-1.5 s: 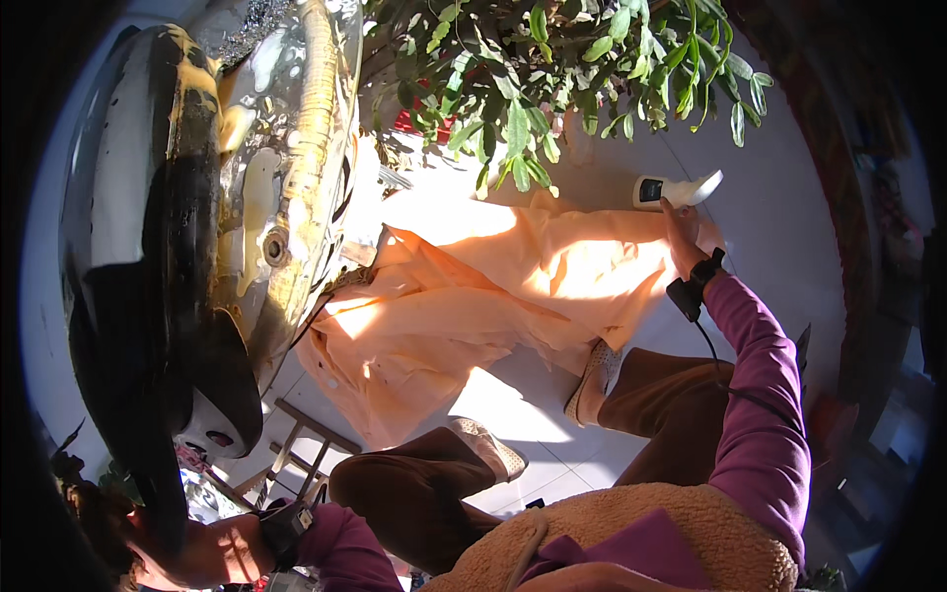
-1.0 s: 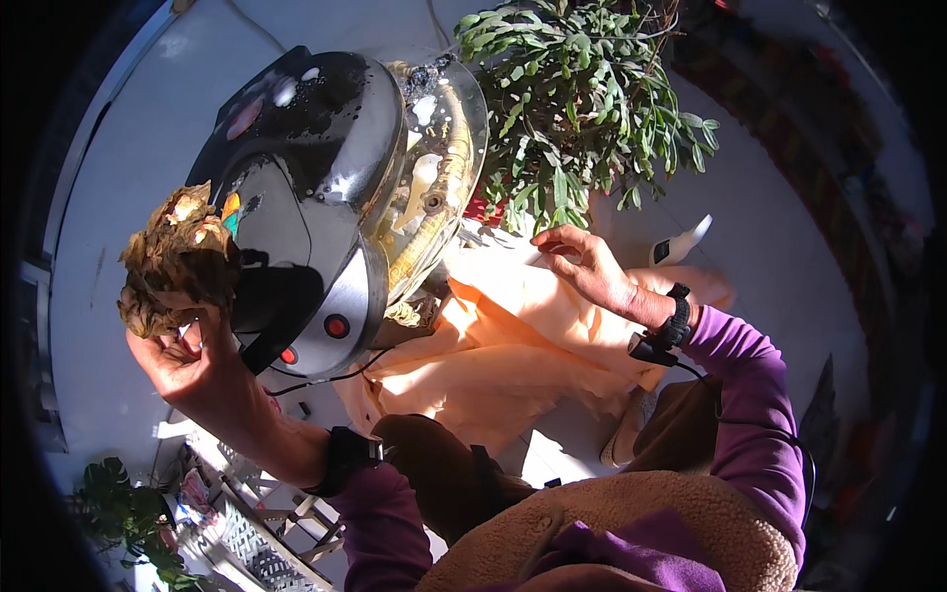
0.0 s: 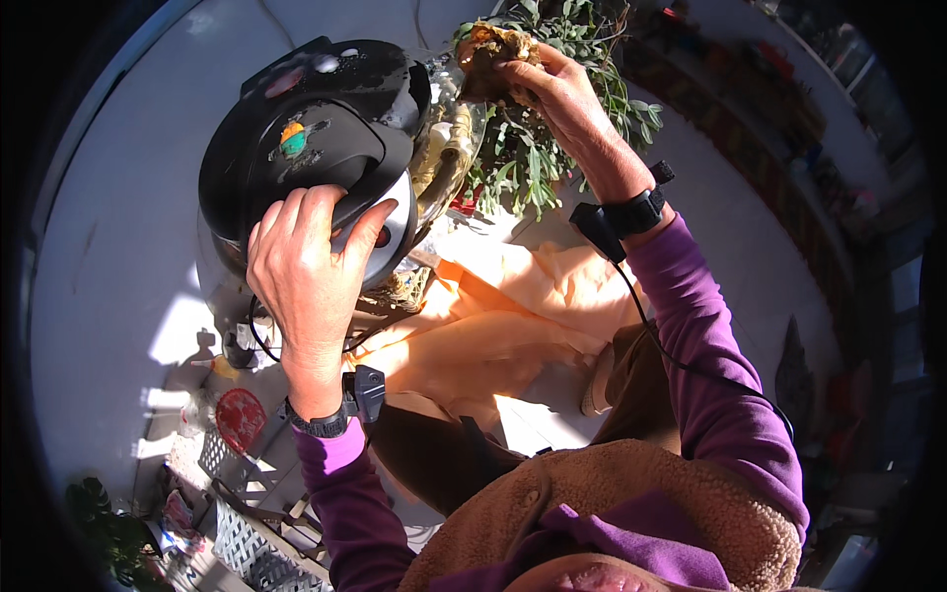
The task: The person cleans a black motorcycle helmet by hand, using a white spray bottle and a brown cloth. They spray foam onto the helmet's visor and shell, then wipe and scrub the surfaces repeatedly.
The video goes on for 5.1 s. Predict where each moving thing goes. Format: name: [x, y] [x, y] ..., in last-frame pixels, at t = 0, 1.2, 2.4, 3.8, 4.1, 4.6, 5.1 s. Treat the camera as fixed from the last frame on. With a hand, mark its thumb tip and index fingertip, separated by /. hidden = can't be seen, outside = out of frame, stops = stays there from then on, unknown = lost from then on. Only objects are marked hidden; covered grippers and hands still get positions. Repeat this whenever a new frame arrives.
crumpled brown cloth: [496, 62] [440, 118] [434, 140] stops
left hand: [383, 208]/[339, 203] [395, 252]/[340, 214] [361, 293]/[260, 272] [292, 298]/[293, 274] [294, 297]/[296, 278] [302, 286]/[303, 275] [303, 292]/[300, 283]
right hand: [501, 63]/[495, 55] [433, 135]/[431, 119] [424, 154]/[420, 132] [425, 151]/[430, 126] stops

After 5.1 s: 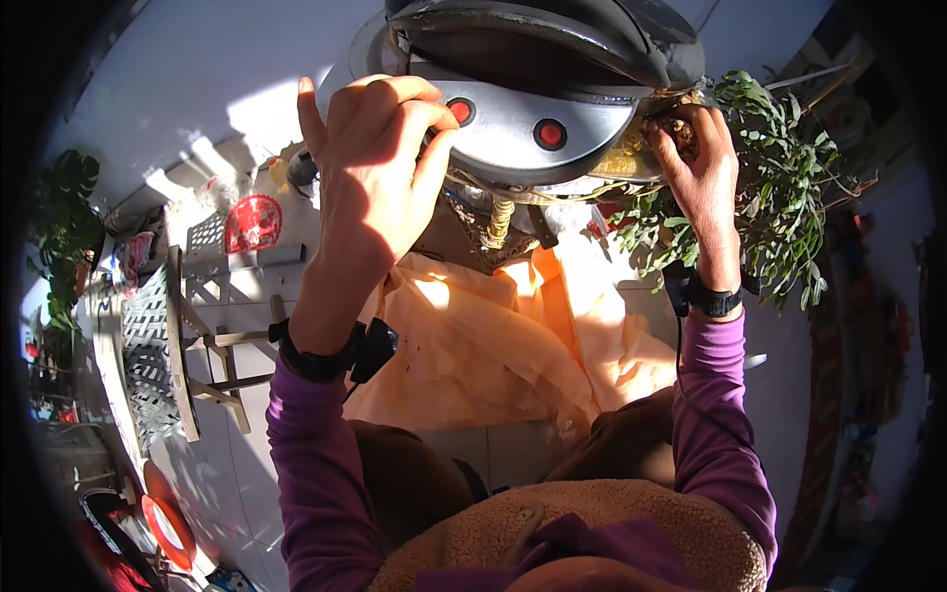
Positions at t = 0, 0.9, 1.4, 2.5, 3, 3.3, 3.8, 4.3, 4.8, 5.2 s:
left hand: [433, 128]/[441, 116] [425, 123]/[440, 107] [431, 120]/[447, 110] [503, 143]/[527, 126] [491, 142]/[517, 128] [494, 140]/[527, 127] [522, 145]/[535, 135] [490, 136]/[498, 115] [504, 175]/[539, 138] [515, 185]/[542, 140]

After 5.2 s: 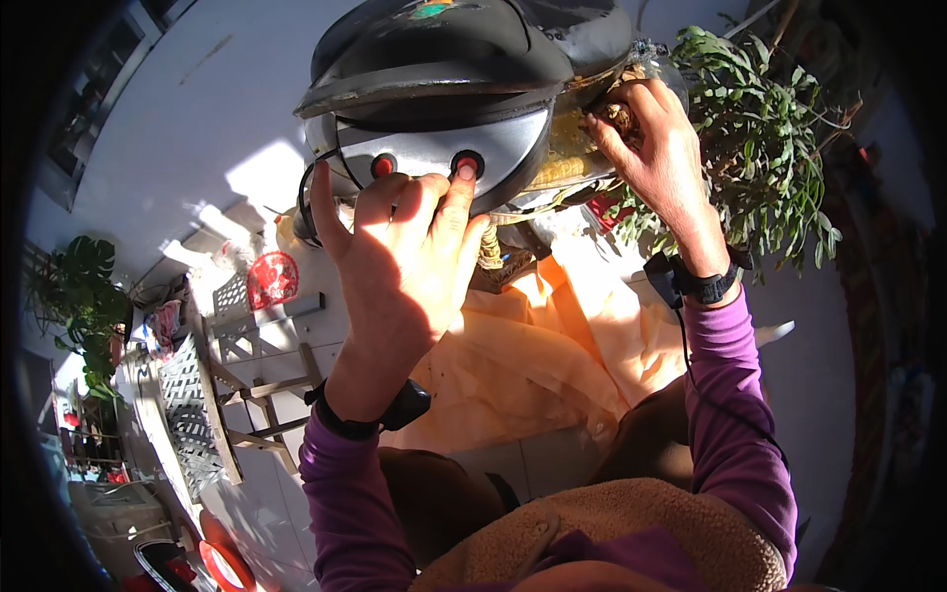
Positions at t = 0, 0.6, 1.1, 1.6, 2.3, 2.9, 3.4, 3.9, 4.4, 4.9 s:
left hand: [458, 218]/[469, 170] [430, 212]/[454, 162] [430, 212]/[460, 158] [435, 197]/[468, 166] [419, 184]/[435, 164] [426, 186]/[447, 161] [428, 172]/[458, 143] [428, 183]/[470, 154] [419, 198]/[471, 164] [419, 201]/[461, 173]

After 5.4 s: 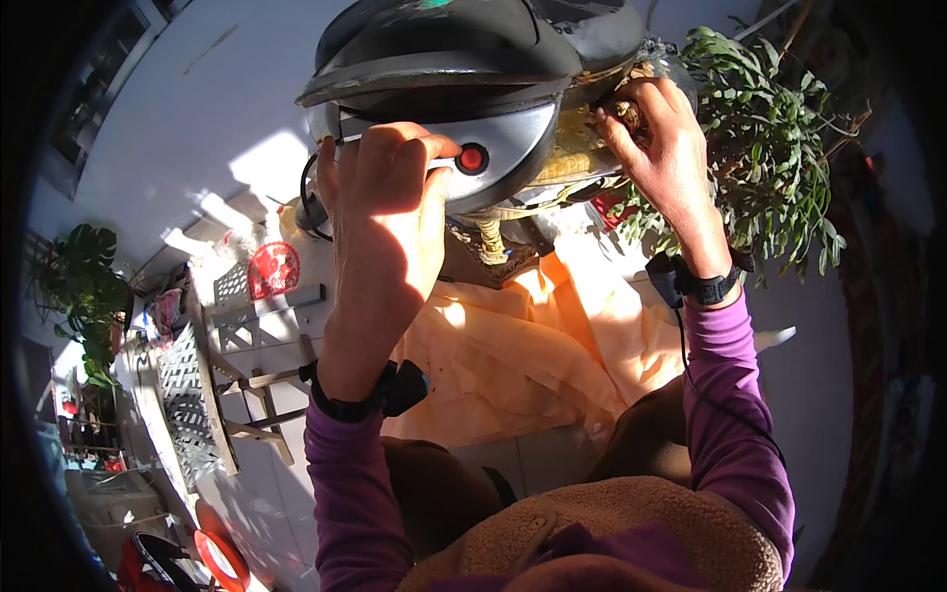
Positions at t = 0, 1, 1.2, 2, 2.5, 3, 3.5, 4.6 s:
crumpled brown cloth: [627, 115] [628, 117] [623, 113] [602, 119] [602, 119] [602, 119] [633, 113] [626, 143]
left hand: [432, 172]/[447, 154] [432, 202]/[436, 178] [421, 178]/[386, 182] [270, 162]/[285, 151] [228, 187]/[236, 156] [291, 179]/[284, 175] [317, 160]/[294, 135] [337, 105]/[356, 60]
right hand: [608, 117]/[624, 96] [601, 115]/[632, 82] [629, 120]/[650, 88] [444, 173]/[418, 159] [404, 150]/[400, 146] [662, 157]/[655, 137] [622, 129]/[626, 95] [614, 174]/[622, 140]

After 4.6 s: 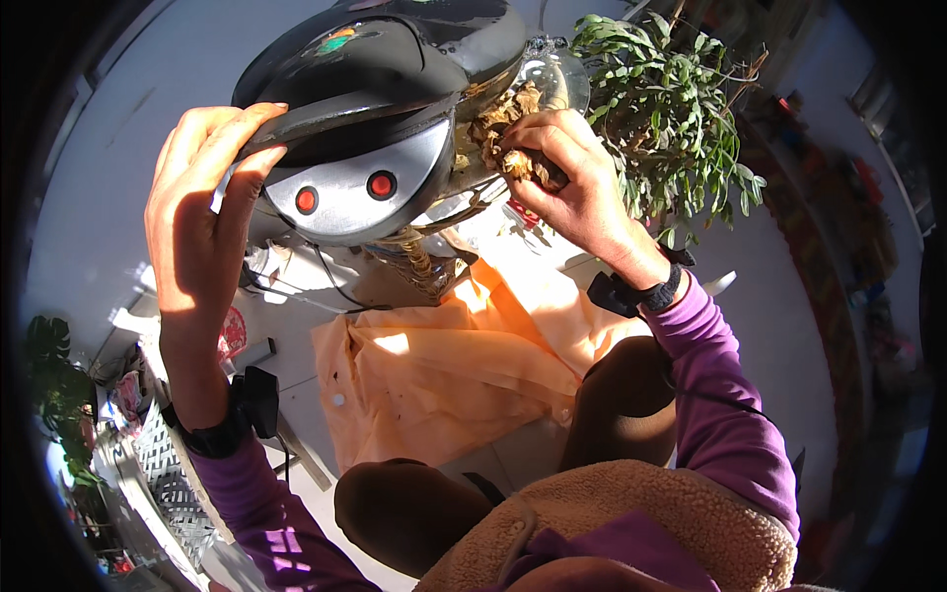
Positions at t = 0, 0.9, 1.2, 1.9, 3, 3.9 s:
crumpled brown cloth: [518, 141] [470, 164] [490, 135] [368, 178] [403, 162] [405, 191]
right hand: [516, 172]/[518, 139] [504, 172]/[514, 138] [524, 161]/[519, 106] [421, 195]/[390, 178] [452, 198]/[411, 179] [444, 190]/[409, 165]

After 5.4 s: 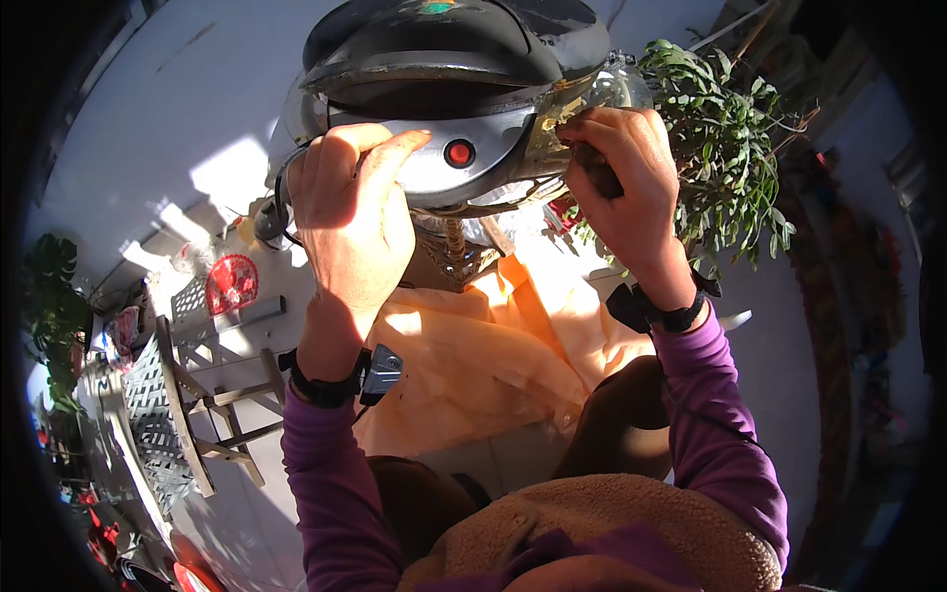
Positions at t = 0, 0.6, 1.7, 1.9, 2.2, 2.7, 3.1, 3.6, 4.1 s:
crumpled brown cloth: [592, 163] [516, 164] [530, 162] [530, 162] [529, 163] [526, 165] [522, 168] stops
left hand: [380, 172]/[414, 137] [315, 145]/[332, 120] [359, 167]/[373, 140] [360, 166]/[371, 139] [360, 169]/[368, 137] [360, 177]/[366, 142] [354, 180]/[369, 142] [351, 182]/[370, 146] [342, 187]/[359, 147]
right hand: [575, 158]/[571, 126] [507, 168]/[499, 140] stops

